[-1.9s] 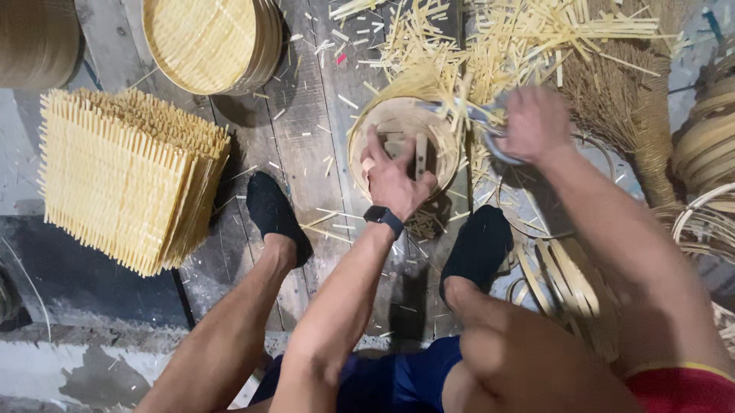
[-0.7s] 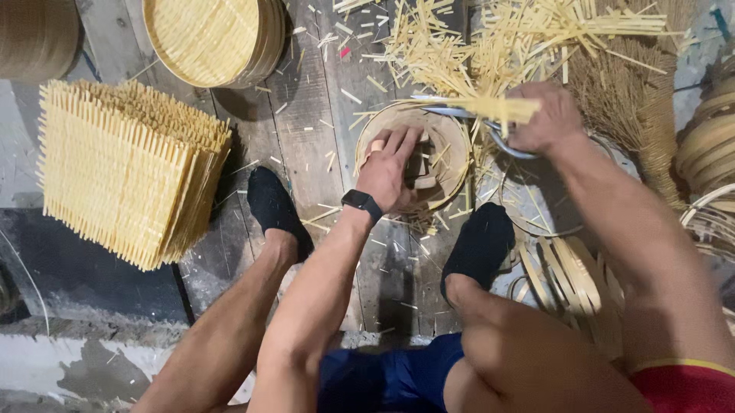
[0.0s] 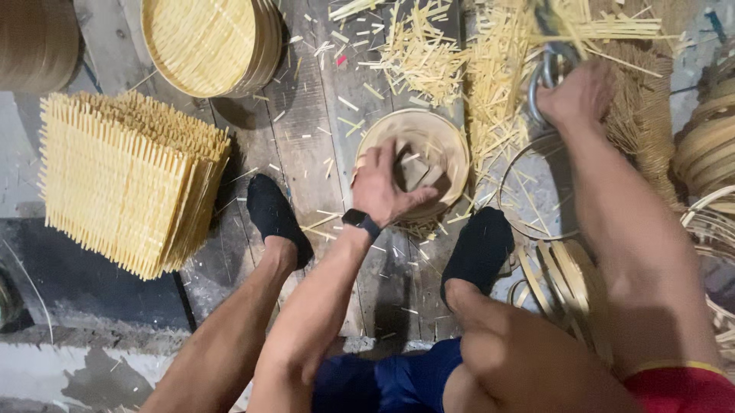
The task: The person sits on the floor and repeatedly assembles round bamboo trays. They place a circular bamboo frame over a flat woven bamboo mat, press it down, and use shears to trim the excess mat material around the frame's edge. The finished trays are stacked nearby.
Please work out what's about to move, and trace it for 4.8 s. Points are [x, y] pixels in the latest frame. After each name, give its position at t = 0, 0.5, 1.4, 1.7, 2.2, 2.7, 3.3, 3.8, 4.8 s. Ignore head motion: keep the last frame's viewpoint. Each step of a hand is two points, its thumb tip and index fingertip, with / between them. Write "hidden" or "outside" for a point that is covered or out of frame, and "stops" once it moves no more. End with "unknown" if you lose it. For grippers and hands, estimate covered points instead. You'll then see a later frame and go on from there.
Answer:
round wooden mold with handle: [416, 164] [420, 177] [420, 174] [419, 159] [409, 147] [417, 151] [526, 127] [494, 139] [458, 141]
round woven bamboo tray: [412, 164] [422, 173] [420, 172] [418, 160] [409, 148] [402, 140] [366, 151] [386, 98] [191, 31]
left hand: [427, 191]/[393, 136] [405, 128]/[402, 119] [374, 175]/[371, 176] [370, 176]/[375, 176] [383, 188]/[386, 192] [369, 157]/[374, 147] [344, 146]/[324, 134] [371, 177]/[382, 150] [238, 94]/[239, 73]
right hand: [536, 81]/[561, 65] [463, 148]/[468, 143] [470, 170]/[474, 167] [472, 171]/[472, 173] [450, 174]/[456, 182] [406, 193]/[436, 128] [522, 157]/[559, 97] [499, 172]/[526, 114] [479, 175]/[497, 113]

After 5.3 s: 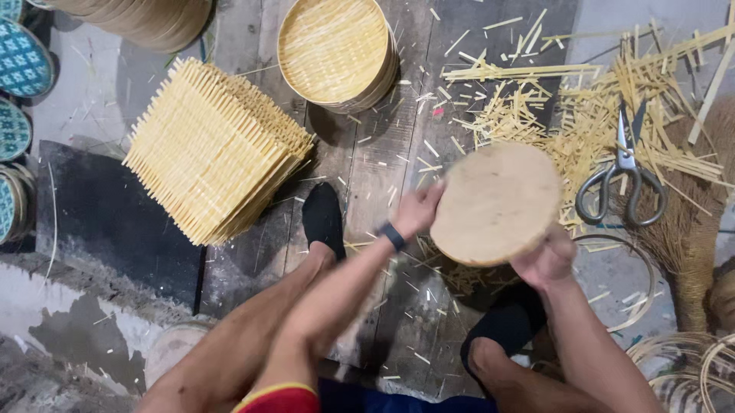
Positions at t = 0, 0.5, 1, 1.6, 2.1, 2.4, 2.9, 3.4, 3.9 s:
round wooden mold with handle: [496, 204] [468, 205] [464, 209] [464, 209] [464, 209] [464, 209] [464, 209] hidden hidden
round woven bamboo tray: [333, 48] [333, 48] [347, 55] [357, 62] [356, 62] [344, 57] stops
square woven bamboo mat: [201, 153] [201, 153] [201, 153] [201, 153] [201, 153] [201, 153] [194, 145] [447, 196] [467, 196]
left hand: [440, 184]/[436, 191] [358, 134]/[349, 125] [305, 79]/[308, 86] [312, 79]/[313, 84] [308, 75]/[308, 79] [289, 84]/[258, 60] [220, 183]/[223, 169] [425, 259]/[440, 239] [408, 193]/[400, 192]
right hand: [548, 223]/[514, 193] [518, 216]/[518, 213] [426, 61]/[430, 52] [408, 46]/[415, 57] [406, 45]/[412, 58] [457, 64]/[472, 80] [541, 272]/[539, 267] [566, 221]/[534, 217] [525, 219]/[530, 211]

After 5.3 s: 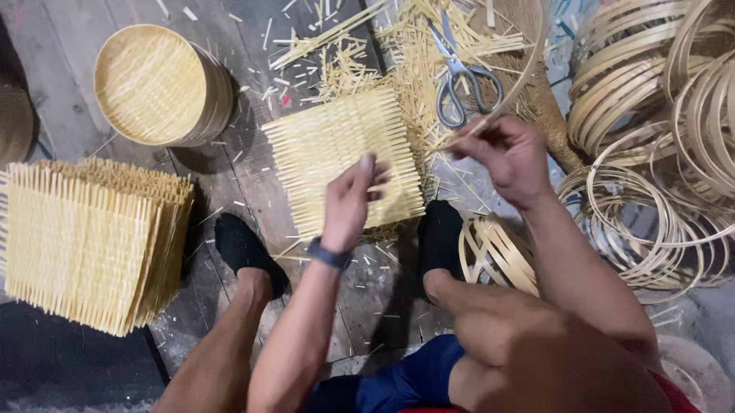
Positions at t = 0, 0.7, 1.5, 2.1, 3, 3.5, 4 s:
thin bamboo hoop: [505, 75] [359, 168] [346, 149] [352, 157] [353, 161] [355, 163] [358, 167]
left hand: [353, 159]/[369, 155] [272, 141]/[283, 163] [263, 146]/[277, 154] [302, 174]/[295, 170] [305, 176]/[300, 174] [308, 179]/[301, 177] [307, 179]/[306, 184]
right hand: [458, 152]/[456, 146] [406, 111]/[417, 145] [415, 134]/[408, 102] [402, 136]/[403, 130] [400, 139]/[402, 133] [403, 143]/[406, 136] [410, 144]/[413, 144]

